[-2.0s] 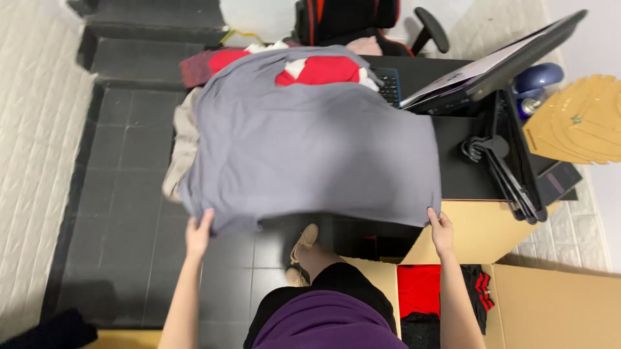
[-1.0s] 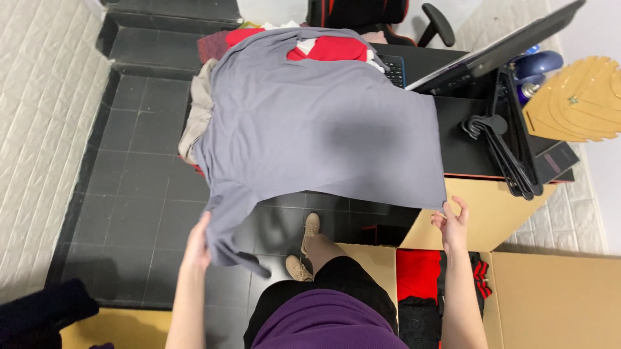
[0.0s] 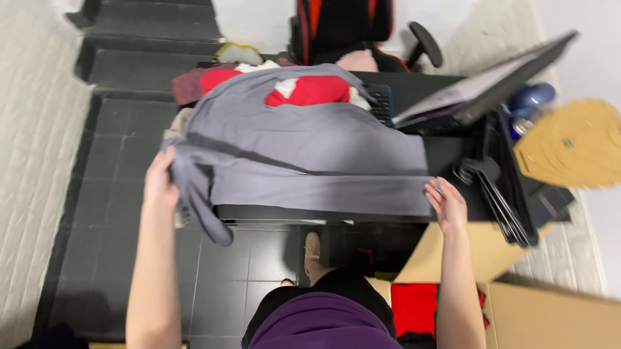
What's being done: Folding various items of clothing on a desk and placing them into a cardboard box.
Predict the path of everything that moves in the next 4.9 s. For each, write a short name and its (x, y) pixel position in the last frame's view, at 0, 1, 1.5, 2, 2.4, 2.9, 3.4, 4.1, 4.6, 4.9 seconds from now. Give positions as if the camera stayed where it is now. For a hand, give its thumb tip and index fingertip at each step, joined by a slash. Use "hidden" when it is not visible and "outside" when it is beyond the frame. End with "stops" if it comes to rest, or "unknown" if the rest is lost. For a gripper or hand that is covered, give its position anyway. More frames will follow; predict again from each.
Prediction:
grey long-sleeved hooded top: (296, 155) (288, 161) (289, 162) (288, 157) (293, 155) (295, 157) (296, 162) (290, 164) (293, 165) (292, 170)
left hand: (173, 146)/(171, 142) (232, 214)/(235, 215) (233, 177)/(246, 172) (254, 183)/(259, 182) (259, 195)/(262, 190) (226, 174)/(236, 177) (200, 193)/(196, 207) (236, 194)/(225, 172) (237, 131)/(223, 122) (243, 111)/(230, 89)
right hand: (442, 183)/(439, 179) (256, 249)/(249, 226) (335, 195)/(340, 182) (401, 164)/(401, 161) (386, 171)/(404, 176) (424, 164)/(427, 158) (416, 182)/(422, 175) (369, 189)/(380, 169) (368, 138)/(368, 128) (351, 128)/(351, 112)

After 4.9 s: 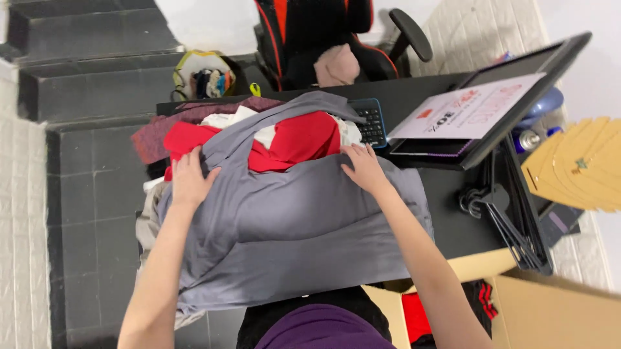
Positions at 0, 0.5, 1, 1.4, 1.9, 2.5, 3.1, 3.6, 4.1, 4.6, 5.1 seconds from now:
grey long-sleeved hooded top: (286, 228) (277, 225) (283, 244) (283, 247) (279, 254) (279, 255) (277, 259) (281, 247) (285, 240) (294, 237) (297, 227)
left hand: (219, 170)/(199, 148) (193, 164)/(188, 162) (180, 223)/(178, 223) (217, 213)/(202, 204) (240, 208)/(238, 198) (219, 266)/(222, 250) (210, 271)/(208, 258) (210, 233)/(213, 226) (213, 227)/(212, 217) (272, 254)/(269, 226) (282, 249)/(290, 226)
right hand: (342, 168)/(340, 149) (367, 177)/(372, 168) (426, 218)/(412, 202) (404, 229)/(398, 214) (274, 194)/(267, 187) (369, 160)/(360, 150) (424, 261)/(424, 251) (397, 228)/(407, 222) (422, 201)/(427, 196) (383, 213)/(404, 196) (397, 206)/(422, 217)

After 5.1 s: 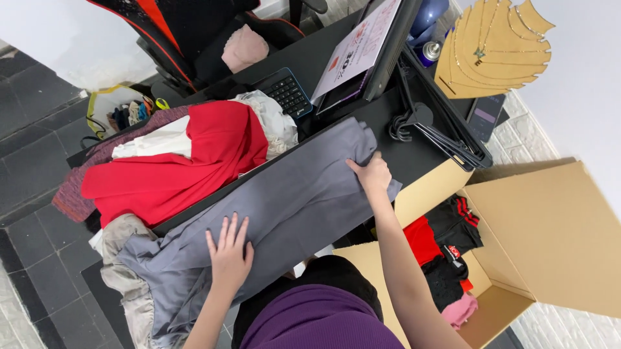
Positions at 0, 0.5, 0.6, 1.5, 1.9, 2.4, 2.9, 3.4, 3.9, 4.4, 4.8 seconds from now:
grey long-sleeved hooded top: (257, 218) (239, 241) (226, 250) (226, 248) (257, 224) (261, 220) (252, 229) (264, 225) (304, 158) (299, 187) (302, 191)
left hand: (248, 244)/(246, 219) (281, 194)/(282, 179) (279, 178)/(288, 181) (302, 178)/(311, 168) (306, 141)/(305, 142) (245, 189)/(239, 191) (244, 208)/(242, 189) (248, 191)/(260, 170) (261, 176)/(265, 180) (269, 250)/(282, 240) (277, 180)/(253, 176)
right hand: (346, 160)/(373, 161) (321, 184)/(321, 168) (291, 218)/(281, 191) (310, 216)/(325, 198) (332, 193)/(336, 189) (298, 241)/(288, 225) (294, 213)/(296, 205) (308, 204)/(311, 194) (346, 184)/(352, 188) (355, 226)/(346, 232) (336, 177)/(350, 173)

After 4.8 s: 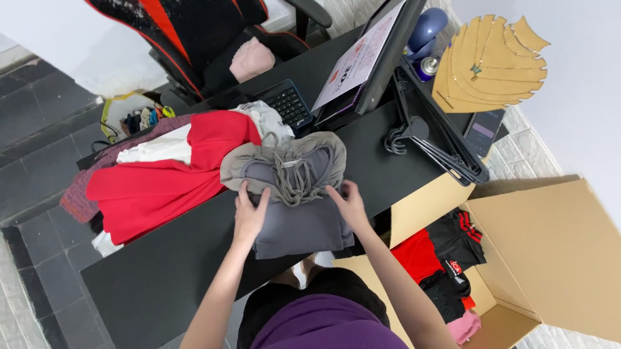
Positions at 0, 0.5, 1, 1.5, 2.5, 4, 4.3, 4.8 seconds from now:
grey long-sleeved hooded top: (294, 199) (316, 223) (387, 309) outside (475, 337) (468, 327) stops
left hand: (268, 187)/(247, 182) (310, 214)/(288, 209) (387, 312)/(386, 288) outside (484, 335)/(472, 318) (457, 338)/(468, 334) (425, 343)/(425, 343) (346, 347)/(349, 339)
right hand: (328, 186)/(343, 182) (345, 216)/(351, 209) (421, 343)/(418, 326) outside outside (448, 348)/(468, 340) outside (425, 335)/(423, 329)

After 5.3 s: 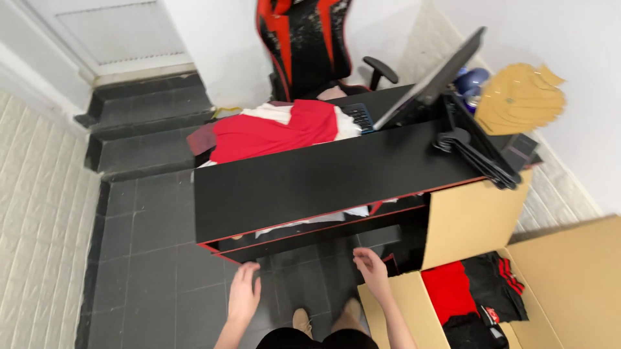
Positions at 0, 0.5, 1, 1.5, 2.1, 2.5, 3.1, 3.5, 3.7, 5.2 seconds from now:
red top with curved seams: (277, 133) (277, 133) (274, 136) (272, 124) (253, 110) (195, 154) (66, 277) (107, 295) (114, 281) (154, 153)
left hand: (257, 279)/(259, 267) (245, 214)/(229, 201) (245, 208)/(230, 196) (246, 204)/(231, 197) (264, 162)/(254, 153) (171, 146)/(168, 147) outside outside outside outside
right hand: (357, 259)/(354, 253) (325, 164)/(323, 160) (324, 110)/(340, 109) (317, 94)/(318, 90) (283, 95)/(276, 89) (174, 128)/(159, 121) (86, 268)/(91, 268) (128, 242)/(121, 232) (131, 213)/(121, 203) (241, 126)/(241, 123)

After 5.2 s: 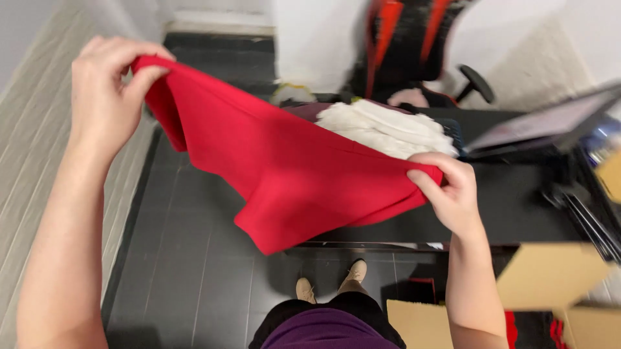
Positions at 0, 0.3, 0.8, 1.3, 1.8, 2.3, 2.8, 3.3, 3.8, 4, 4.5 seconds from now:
red top with curved seams: (286, 165) (406, 157) (554, 187) (610, 154) (422, 174) (407, 176) (396, 177) (393, 187) (402, 197) (408, 202) (410, 201)
left hand: (162, 60)/(172, 63) outside/(335, 0) (558, 26)/(574, 32) (567, 20)/(580, 30) (357, 116)/(357, 123) (322, 156)/(327, 152) (328, 233)/(322, 224) (318, 238)/(311, 239) (318, 233)/(314, 232) (319, 234)/(315, 232) (321, 236)/(318, 236)
right hand: (411, 170)/(411, 165) (514, 219)/(522, 213) outside (581, 237)/(576, 233) (379, 245)/(378, 236) (353, 247)/(352, 240) (439, 262)/(449, 262) (438, 257)/(440, 254) (437, 295)/(441, 294) (451, 298)/(447, 292) (471, 300)/(468, 285)

